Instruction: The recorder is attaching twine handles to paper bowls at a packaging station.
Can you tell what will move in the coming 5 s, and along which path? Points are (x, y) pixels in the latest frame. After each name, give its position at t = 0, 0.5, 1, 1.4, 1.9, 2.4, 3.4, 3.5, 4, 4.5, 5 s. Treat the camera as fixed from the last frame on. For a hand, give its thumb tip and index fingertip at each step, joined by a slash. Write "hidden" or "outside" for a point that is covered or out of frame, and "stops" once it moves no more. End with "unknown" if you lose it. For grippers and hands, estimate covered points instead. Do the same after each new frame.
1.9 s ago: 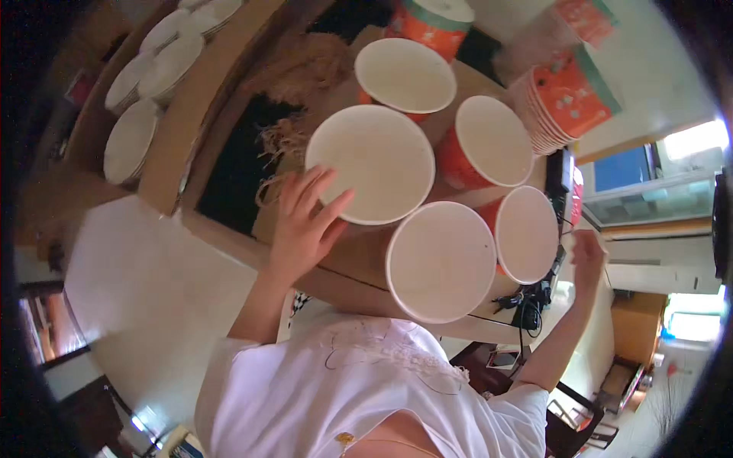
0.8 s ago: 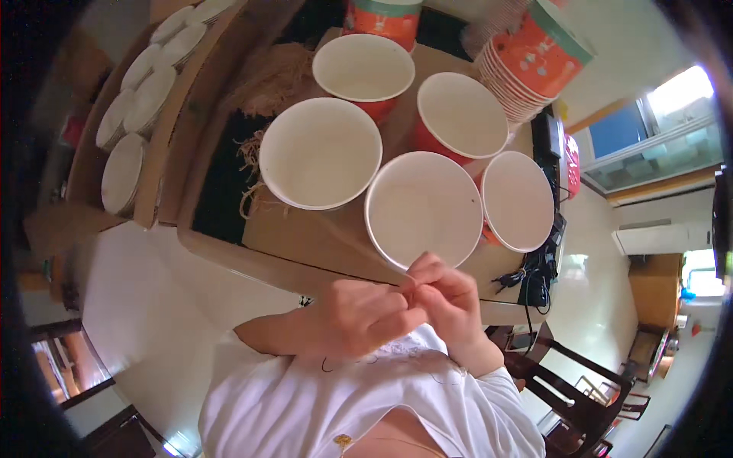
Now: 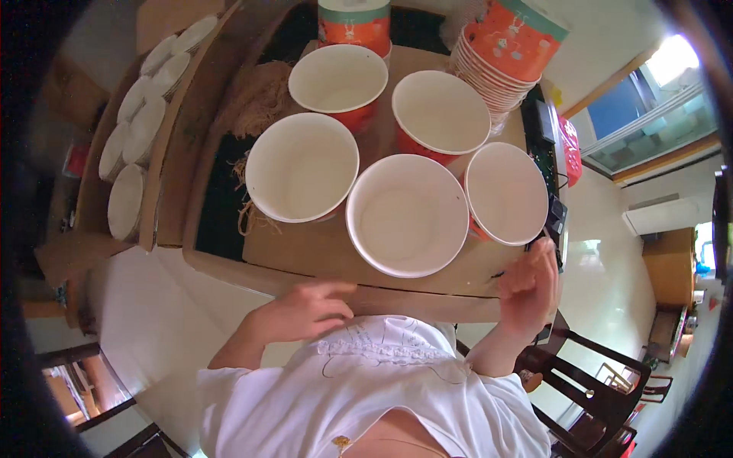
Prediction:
piece of twine: (413, 304) (452, 298) (415, 296) (416, 293) (419, 293) (443, 254) (424, 275) (429, 271) (381, 302) (421, 262) (439, 241)
left hand: (340, 315)/(344, 312) (382, 298)/(388, 292) (417, 259)/(425, 244) (424, 265)/(434, 252) (432, 263)/(438, 259) (440, 235)/(440, 239) (449, 267)/(446, 264) (449, 266)/(442, 266) (441, 259)/(439, 256) (443, 238)/(443, 250) (439, 247)/(439, 246)
right hand: (544, 254)/(538, 261) (497, 286)/(496, 284) (431, 261)/(430, 261) (431, 266)/(432, 266) (435, 270)/(431, 265) (402, 319)/(400, 306) (458, 245)/(458, 242) (463, 240)/(460, 237) (458, 241)/(454, 240) (451, 250)/(456, 243) (447, 254)/(449, 238)

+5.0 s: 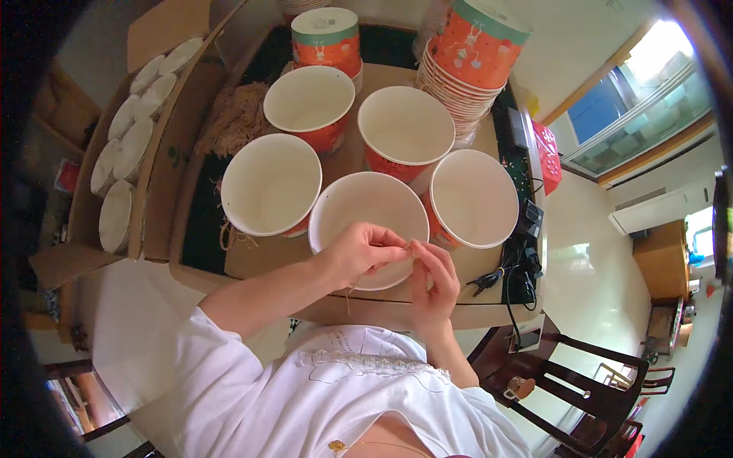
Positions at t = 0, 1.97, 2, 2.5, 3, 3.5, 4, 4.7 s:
orange paper bowl with white interior: (369, 219) (368, 218) (368, 219) (367, 217) (370, 239) (378, 264) (352, 245) (352, 245)
piece of twine: (407, 248) (404, 270) (404, 272) (395, 282) (386, 292) (470, 289) (312, 276) (422, 268)
left hand: (407, 254)/(407, 253) (401, 260)/(402, 252) (404, 261)/(404, 254) (409, 277)/(413, 274) (345, 303)/(344, 297) (317, 275)/(321, 269) (418, 286)/(443, 268) (422, 268)/(417, 265)
right hand: (416, 260)/(416, 244) (407, 273)/(407, 267) (408, 275)/(408, 268) (400, 302)/(397, 291) (420, 274)/(413, 280) (583, 266)/(576, 270) (440, 277)/(432, 275) (427, 275)/(427, 274)

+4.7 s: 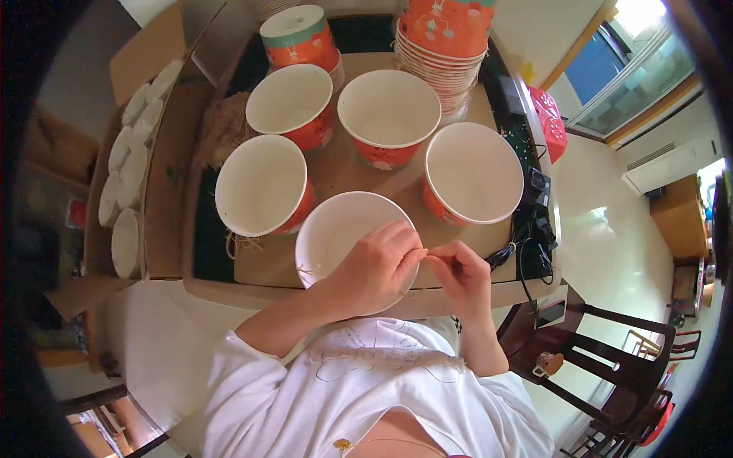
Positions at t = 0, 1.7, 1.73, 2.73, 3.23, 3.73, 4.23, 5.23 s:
orange paper bowl with white interior: (350, 238) (354, 230) (352, 233) (363, 241) (358, 233) (361, 235) (359, 238) (357, 266)
piece of twine: (421, 253) (411, 248) (410, 249) (414, 262) (405, 258) (406, 250) (340, 242) (398, 222)
left hand: (420, 254)/(414, 251) (400, 271)/(404, 242) (400, 268)/(403, 245) (403, 260)/(398, 247) (394, 246)/(389, 241) (408, 263)/(408, 253) (408, 274)/(404, 268) (384, 204)/(380, 201)
right hand: (429, 260)/(429, 258) (418, 256)/(419, 249) (417, 258)/(418, 250) (432, 254)/(429, 246) (421, 260)/(420, 253) (413, 255)/(416, 250) (427, 228)/(428, 221) (413, 258)/(415, 250)

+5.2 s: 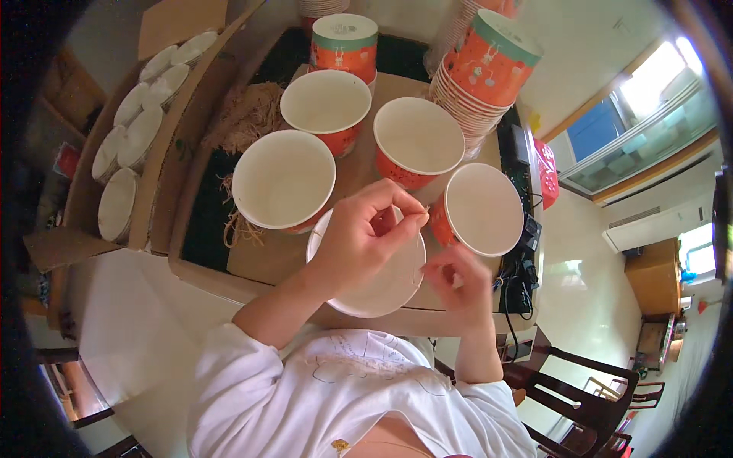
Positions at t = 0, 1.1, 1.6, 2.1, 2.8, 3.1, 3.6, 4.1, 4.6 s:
orange paper bowl with white interior: (372, 275) (366, 251) (368, 251) (359, 232) (370, 241) (369, 237) (374, 240) (362, 233) (356, 230)
piece of twine: (421, 240) (421, 208) (424, 271) (399, 275) (411, 261) (405, 267) (409, 269) (411, 260) (403, 266)
left hand: (419, 221)/(415, 218) (401, 241)/(399, 225) (415, 296)/(410, 289) (381, 273)/(387, 257) (404, 285)/(401, 280) (402, 279)/(400, 276) (408, 274)/(405, 277) (407, 261)/(407, 266) (401, 272)/(400, 271)
right hand: (424, 276)/(427, 269) (428, 227)/(428, 225) (411, 246)/(411, 242) (408, 265)/(410, 259) (422, 260)/(418, 257) (416, 269)/(412, 263) (414, 274)/(416, 268) (410, 276)/(415, 262) (410, 276)/(409, 260)

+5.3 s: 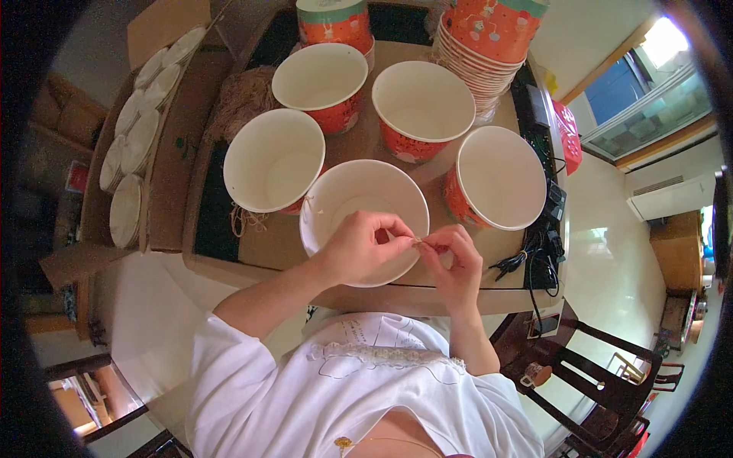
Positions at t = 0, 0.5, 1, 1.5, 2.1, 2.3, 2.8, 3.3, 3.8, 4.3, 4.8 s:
left hand: (408, 242)/(409, 242) (410, 241)/(412, 244) (414, 240)/(415, 245) (415, 244)/(417, 245) (406, 259)/(404, 254) (407, 257)/(404, 254) (413, 251)/(410, 258) (409, 245)/(411, 251) (408, 239)/(410, 241) (401, 250)/(398, 247) (402, 247)/(402, 243)
right hand: (421, 248)/(424, 243) (422, 248)/(425, 237) (427, 248)/(430, 240) (434, 244)/(432, 244) (436, 249)/(431, 240) (434, 263)/(428, 255) (421, 256)/(423, 251) (411, 257)/(422, 251) (409, 254)/(416, 249) stops

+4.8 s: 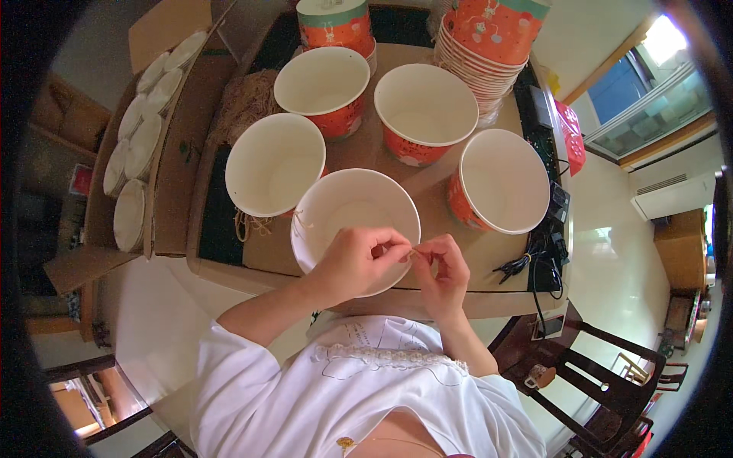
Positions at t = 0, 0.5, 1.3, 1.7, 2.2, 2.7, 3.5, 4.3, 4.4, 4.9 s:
orange paper bowl with white interior: (356, 222) (356, 222) (357, 220) (359, 222) (374, 215) (366, 215) (365, 238) (354, 33) (409, 8) outside
piece of twine: (411, 251) (409, 250) (407, 250) (406, 245) (409, 245) (415, 246) (431, 267) outside outside outside
left hand: (405, 251)/(405, 248) (401, 249)/(403, 244) (400, 242)/(395, 242) (400, 241)/(397, 240) (400, 237)/(394, 237) (408, 242)/(404, 238) (420, 275)/(416, 271) (603, 1)/outside (662, 92)/(662, 81) outside
right hand: (417, 256)/(420, 252) (414, 253)/(418, 251) (407, 261)/(414, 251) (409, 261)/(410, 252) (413, 259)/(417, 253) (417, 259)/(418, 251) (441, 257)/(449, 238) (477, 125)/(474, 65) (502, 67)/(496, 37) outside

